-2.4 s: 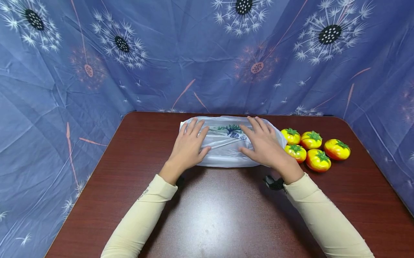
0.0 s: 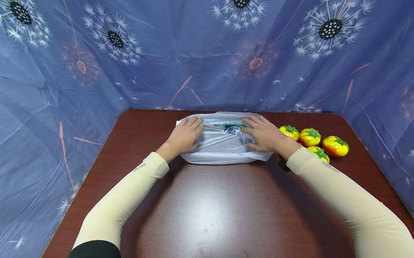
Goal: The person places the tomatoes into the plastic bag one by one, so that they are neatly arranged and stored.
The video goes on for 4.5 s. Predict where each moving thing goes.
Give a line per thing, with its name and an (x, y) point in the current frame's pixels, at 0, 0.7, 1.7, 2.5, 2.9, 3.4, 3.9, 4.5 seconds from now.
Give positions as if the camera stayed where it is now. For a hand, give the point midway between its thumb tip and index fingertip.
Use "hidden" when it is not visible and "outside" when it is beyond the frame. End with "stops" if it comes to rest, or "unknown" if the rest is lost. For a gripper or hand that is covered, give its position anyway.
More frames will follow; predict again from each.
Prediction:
left hand: (205, 134) (196, 136) (193, 139) stops
right hand: (249, 137) (251, 142) (257, 144) (257, 143) (254, 140) (271, 138) (292, 135) (309, 132)

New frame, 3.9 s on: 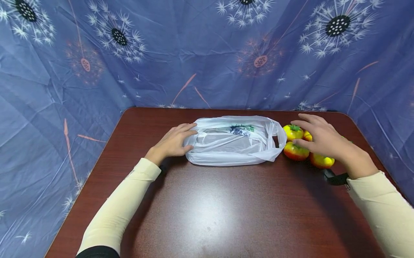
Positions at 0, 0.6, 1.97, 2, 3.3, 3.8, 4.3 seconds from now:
right hand: (297, 134) (314, 131) (348, 137) (349, 137) (345, 142) (344, 143) (346, 138)

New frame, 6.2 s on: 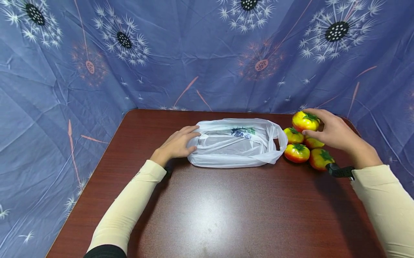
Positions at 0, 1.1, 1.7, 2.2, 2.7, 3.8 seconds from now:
yellow-red tomato: (306, 122) (259, 126) (236, 131) (218, 136) (211, 136) (212, 137)
right hand: (307, 122) (261, 126) (236, 131) (219, 137) (212, 137) (211, 138)

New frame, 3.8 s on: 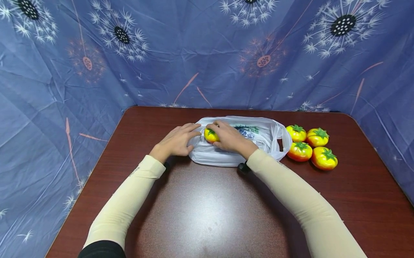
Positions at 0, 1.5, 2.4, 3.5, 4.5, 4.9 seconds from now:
right hand: (212, 136) (232, 128) (285, 119) (331, 128) (329, 153) (329, 157)

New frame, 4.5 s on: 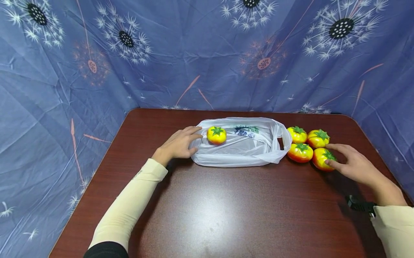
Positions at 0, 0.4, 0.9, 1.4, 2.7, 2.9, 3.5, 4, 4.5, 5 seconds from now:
yellow-red tomato: (325, 159) (324, 159) (325, 159) (325, 160) (347, 146) (347, 140) (332, 128) (315, 124) (296, 128) (281, 126)
right hand: (329, 154) (329, 158) (328, 159) (326, 159) (344, 144) (343, 137) (330, 127) (313, 126) (293, 128) (279, 127)

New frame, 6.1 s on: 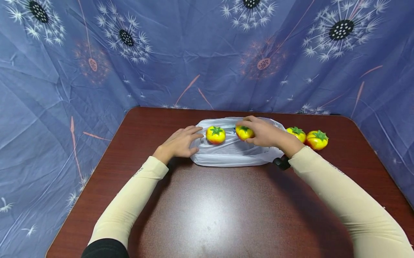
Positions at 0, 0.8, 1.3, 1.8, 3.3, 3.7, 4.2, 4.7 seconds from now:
yellow-red tomato: (245, 132) (238, 136) (235, 134) stops
right hand: (245, 133) (238, 137) (234, 135) (232, 136) (237, 136) (254, 134) (289, 121) (318, 122)

